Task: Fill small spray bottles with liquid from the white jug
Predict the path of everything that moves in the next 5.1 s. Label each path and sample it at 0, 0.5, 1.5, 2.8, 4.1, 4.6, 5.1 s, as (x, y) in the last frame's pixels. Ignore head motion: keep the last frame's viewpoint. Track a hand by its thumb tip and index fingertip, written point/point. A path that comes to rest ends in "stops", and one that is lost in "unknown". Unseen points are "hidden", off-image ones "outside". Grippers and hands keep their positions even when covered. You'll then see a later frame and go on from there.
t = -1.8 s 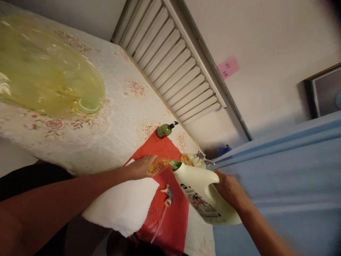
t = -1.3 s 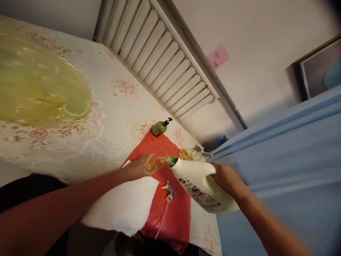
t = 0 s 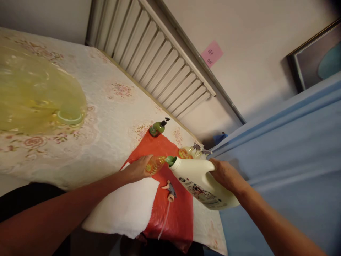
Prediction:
white jug with green spout: (200, 183) (200, 183) (200, 183) (199, 183) (193, 172) (181, 151) (176, 152)
right hand: (213, 170)/(210, 170) (213, 169)/(209, 169) (213, 170)/(210, 170) (213, 170)/(209, 170) (204, 167)/(203, 167) (191, 154)/(192, 153) (183, 158)/(184, 155)

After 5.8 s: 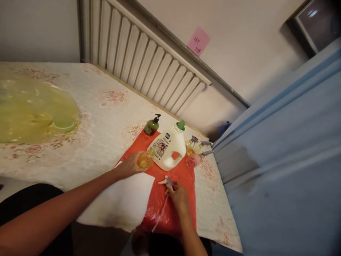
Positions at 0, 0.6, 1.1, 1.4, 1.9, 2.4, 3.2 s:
small clear yellow bottle: (144, 160) (148, 156) (169, 189) (170, 194) stops
grey and peach trigger spray head with tube: (177, 188) (189, 192) (218, 217) (237, 225) (252, 223) (204, 203) (192, 194)
left hand: (144, 169)/(146, 152) (152, 165)/(148, 148) (170, 201)/(170, 179) (168, 207)/(171, 184) (170, 208)/(170, 183) (174, 209)/(173, 186) (170, 208)/(171, 185)

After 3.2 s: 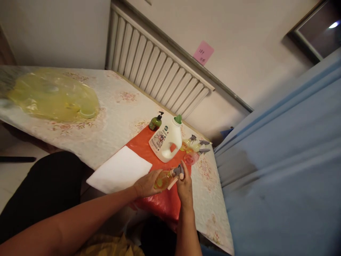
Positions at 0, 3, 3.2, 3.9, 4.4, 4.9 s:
right hand: (177, 171)/(181, 160) (169, 175)/(170, 172) (167, 175)/(171, 172) (169, 176)/(171, 171) (172, 176)/(171, 170) (173, 177)/(171, 170)

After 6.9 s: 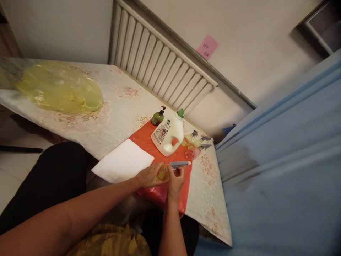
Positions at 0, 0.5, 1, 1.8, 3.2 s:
left hand: (165, 181)/(166, 165) (165, 181)/(165, 165) (165, 182)/(166, 165) (164, 179)/(166, 164) (143, 156)/(144, 153)
right hand: (171, 166)/(172, 166) (171, 166)/(173, 166) (170, 166)/(172, 166) (172, 166)/(173, 166) (164, 172)/(174, 168)

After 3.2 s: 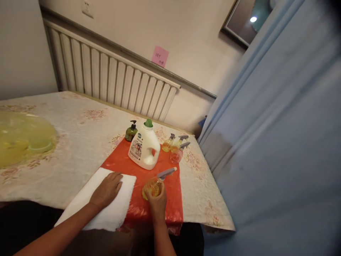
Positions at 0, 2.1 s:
small clear yellow bottle: (152, 189) (165, 155)
grey and peach trigger spray head with tube: (166, 174) (173, 146)
right hand: (148, 190)/(159, 180) (161, 154)/(172, 152)

